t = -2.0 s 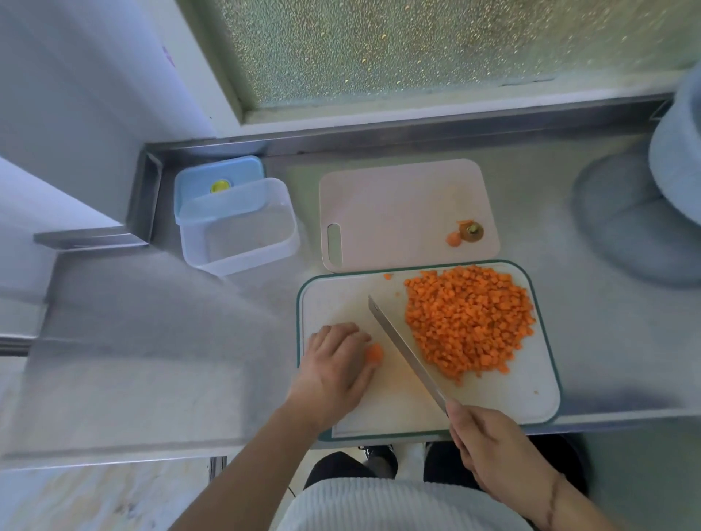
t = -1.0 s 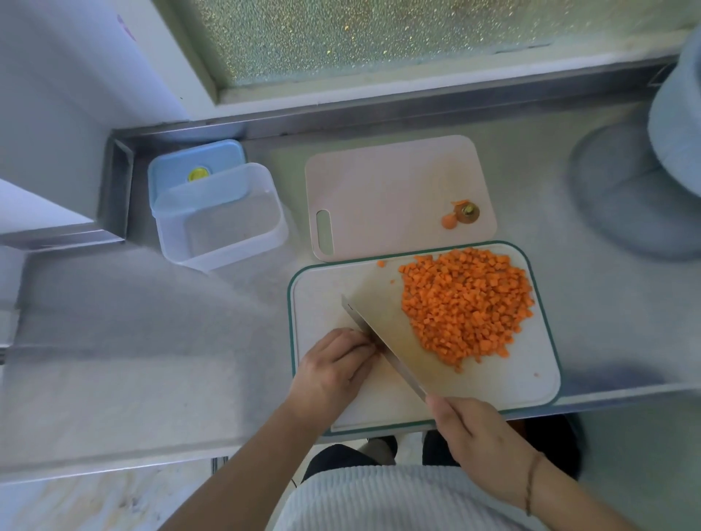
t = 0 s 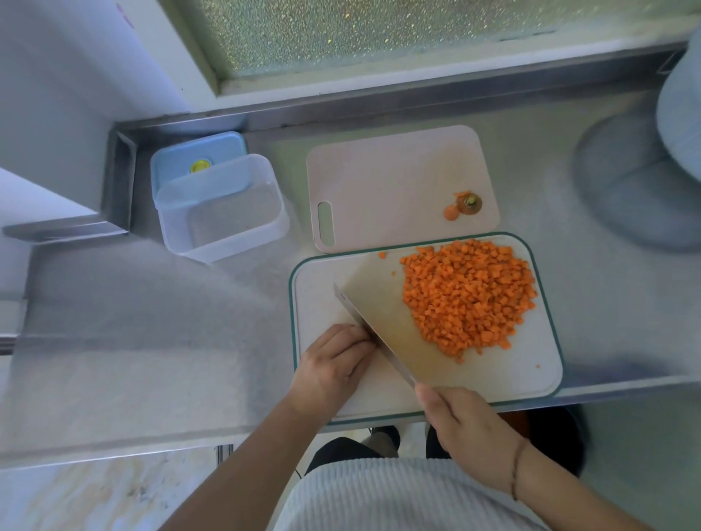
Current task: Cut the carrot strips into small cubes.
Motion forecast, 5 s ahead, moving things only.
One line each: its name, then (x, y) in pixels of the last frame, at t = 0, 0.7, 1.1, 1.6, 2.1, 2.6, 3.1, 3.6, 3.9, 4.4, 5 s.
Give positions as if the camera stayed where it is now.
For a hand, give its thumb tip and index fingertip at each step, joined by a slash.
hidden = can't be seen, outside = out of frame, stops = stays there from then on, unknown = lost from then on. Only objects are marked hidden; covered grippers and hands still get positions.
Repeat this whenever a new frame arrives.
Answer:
cleaver with black handle: (390, 355) (471, 352) (475, 351) (449, 347) (452, 341) (447, 350) (425, 358) (430, 378) (423, 368) (426, 382) (417, 382)
small bunch of carrot strips: hidden (376, 348) (385, 352) (385, 355) (370, 348) (382, 348) (394, 348) (395, 347) (396, 347) (397, 346) (393, 342)
left hand: (369, 341)/(371, 340) (361, 326)/(358, 293) (384, 355)/(381, 346) (390, 366)/(382, 361) (364, 343)/(373, 307) (394, 352)/(390, 316) (399, 355)/(400, 339) (393, 352)/(397, 346) (392, 350)/(396, 349) (388, 351)/(390, 348) (373, 347)/(389, 350)
right hand: (420, 385)/(442, 424) (511, 406)/(514, 423) (506, 397)/(526, 428) (473, 379)/(504, 417) (477, 377)/(507, 416) (472, 380)/(501, 421) (446, 388)/(460, 428) (479, 427)/(449, 438) (449, 397)/(431, 421) (456, 415)/(448, 449) (446, 414)/(431, 435)

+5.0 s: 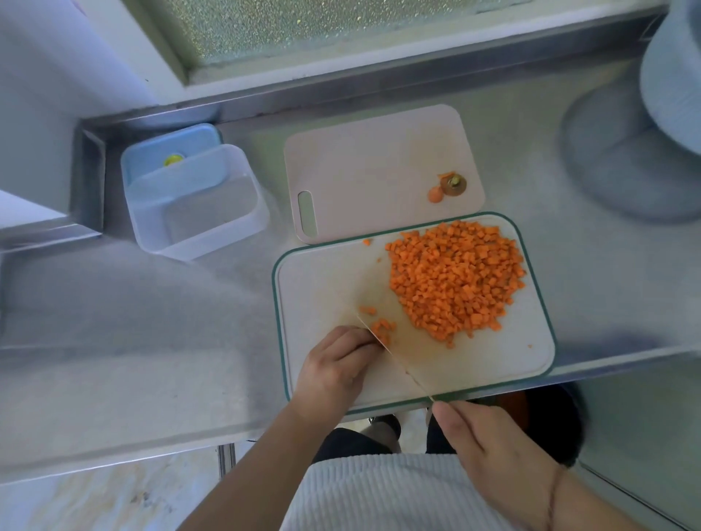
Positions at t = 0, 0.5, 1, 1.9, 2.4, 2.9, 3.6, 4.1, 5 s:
cleaver with black handle: (406, 370) (391, 357) (374, 341) (374, 368) (419, 322) (441, 337) (471, 281) (477, 278) (476, 264)
left hand: (361, 337)/(378, 339) (357, 344)/(370, 346) (350, 349)/(367, 349) (295, 357)/(317, 353) (315, 339)/(334, 330) (415, 316)/(385, 323) (473, 325)/(426, 263) (484, 356)/(451, 291) (421, 288)/(403, 288)
right hand: (436, 401)/(424, 422) (430, 394)/(433, 433) (409, 379)/(431, 420) (409, 401)/(434, 443) (451, 332)/(470, 383) (466, 368)/(476, 338) (520, 274)/(543, 332) (526, 275)/(545, 335) (523, 249)/(542, 314)

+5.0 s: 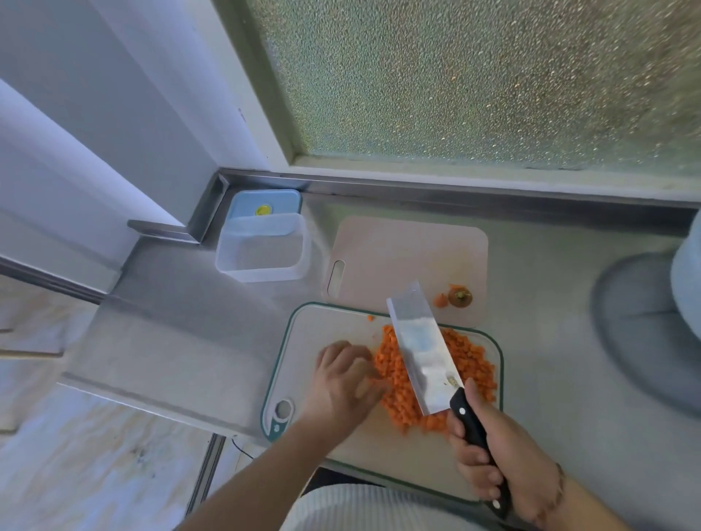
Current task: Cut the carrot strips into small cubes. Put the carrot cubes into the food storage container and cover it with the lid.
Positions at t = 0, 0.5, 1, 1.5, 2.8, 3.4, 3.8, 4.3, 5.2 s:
cleaver with black handle: (434, 372) (428, 266) (413, 251) stops
pile of diced carrot: (435, 376) (435, 376) (435, 376) (430, 375) (425, 382) (425, 382) (425, 382) (425, 382) (420, 399)
clear plastic food container: (263, 247) (263, 247) (263, 247) (263, 247) (263, 257) (343, 482) outside outside outside
left hand: (387, 373)/(376, 367) (378, 366)/(383, 338) (291, 351)/(296, 324) (278, 403)/(285, 354) (228, 280)/(230, 280) outside/(306, 460) outside outside/(364, 514) outside/(370, 519)
right hand: (466, 376)/(460, 436) (435, 277)/(453, 280) (449, 254)/(457, 251) (498, 452)/(506, 448) (407, 374)/(428, 365) (409, 497)/(405, 459) (505, 395)/(476, 374) (484, 356)/(448, 334) (466, 387)/(428, 374)

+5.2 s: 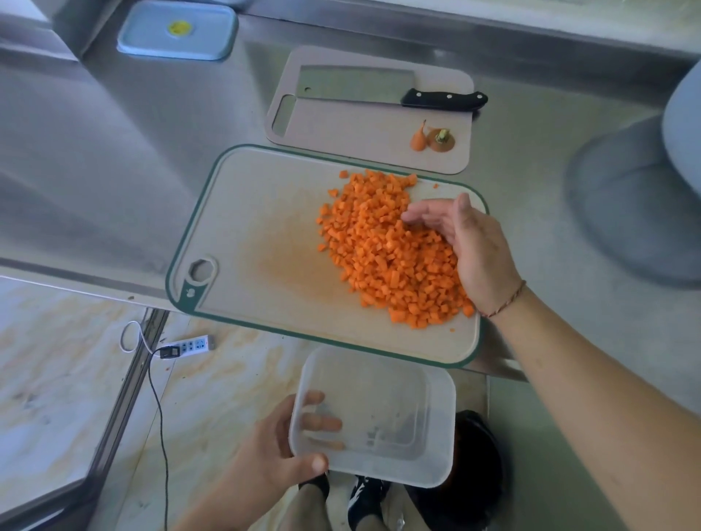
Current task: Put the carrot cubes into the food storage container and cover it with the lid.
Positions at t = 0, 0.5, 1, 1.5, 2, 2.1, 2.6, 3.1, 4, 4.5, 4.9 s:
pile of diced carrot: (390, 250) (388, 255) (385, 260) (384, 269) (377, 267) (376, 270) (370, 261) stops
left hand: (338, 466)/(320, 401) (341, 476)/(329, 402) (348, 480)/(331, 401) (346, 486)/(332, 403) (347, 484)/(331, 403) (347, 483)/(331, 402) (345, 480)/(330, 403) (344, 476)/(326, 403) (318, 452)/(305, 376) (314, 451)/(313, 383) (311, 444)/(313, 390)
right hand: (463, 191)/(406, 206) (457, 203)/(403, 216) (470, 214)/(410, 220) (483, 242)/(415, 242) (476, 263)/(410, 263) (470, 272)/(406, 270) (467, 331)/(405, 324) (465, 408)/(472, 389) (525, 367)/(495, 362) (404, 138)/(369, 162) (407, 166)/(378, 183)

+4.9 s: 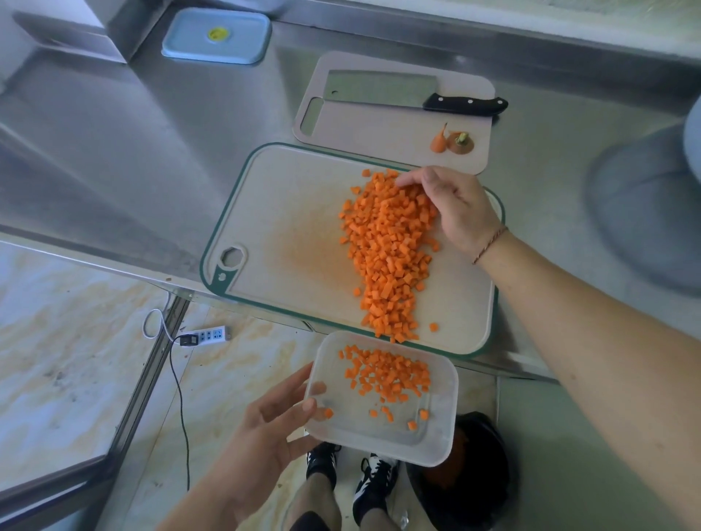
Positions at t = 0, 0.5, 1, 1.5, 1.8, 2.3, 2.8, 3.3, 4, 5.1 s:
pile of diced carrot: (388, 250) (389, 250) (387, 258) (383, 265) (377, 257) (378, 256) (375, 250) (377, 252) (368, 284) (361, 385)
clear plastic food container: (381, 397) (386, 398) (386, 399) (387, 400) (386, 400) (387, 400) (386, 399) (367, 394) stops
left hand: (329, 418)/(331, 372) (326, 405)/(331, 375) (335, 415)/(333, 375) (329, 403)/(332, 373) (325, 400)/(331, 372) (330, 424)/(334, 376) (326, 433)/(334, 377) (303, 425)/(318, 373) (305, 418)/(320, 371) (313, 400)/(316, 366)
right hand: (427, 167)/(399, 182) (431, 202)/(402, 219) (438, 249)/(403, 265) (441, 290)/(397, 303) (434, 323)/(391, 335) (459, 293)/(404, 292) (461, 262)/(410, 268) (394, 160)/(365, 174) (388, 260)/(360, 270) (394, 340)/(376, 312)

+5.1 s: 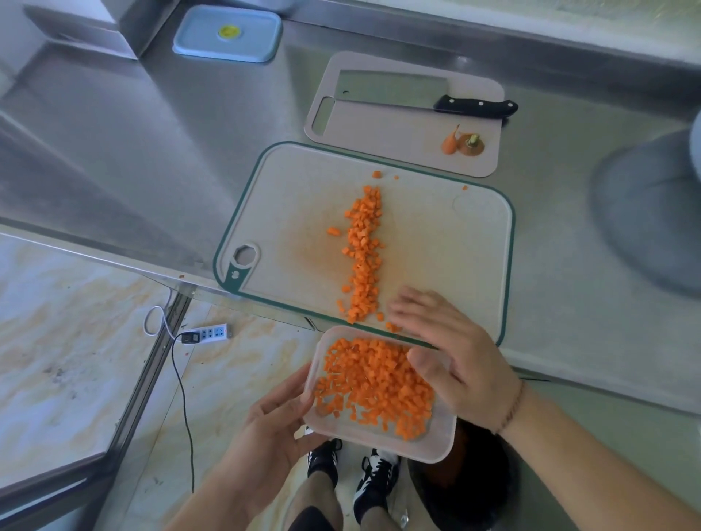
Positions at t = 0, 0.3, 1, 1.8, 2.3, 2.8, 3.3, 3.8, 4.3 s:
pile of diced carrot: (373, 383) (370, 382) (373, 384) (370, 384) (339, 372) (331, 367) (335, 369) (322, 368) (329, 371)
clear plastic food container: (380, 393) (380, 392) (381, 393) (378, 392) (339, 382) (333, 379) stops
left hand: (326, 397)/(329, 364) (322, 397)/(329, 364) (319, 395)/(331, 362) (318, 396)/(329, 363) (283, 387)/(294, 358) (272, 386)/(293, 355) stops
right hand: (410, 339)/(389, 311) (407, 393)/(388, 365) (387, 358)/(382, 331) (391, 339)/(373, 316) (380, 162)/(373, 155) (359, 209)/(344, 212) (345, 275)/(331, 273) (331, 371)/(320, 357) (354, 355)/(336, 331)

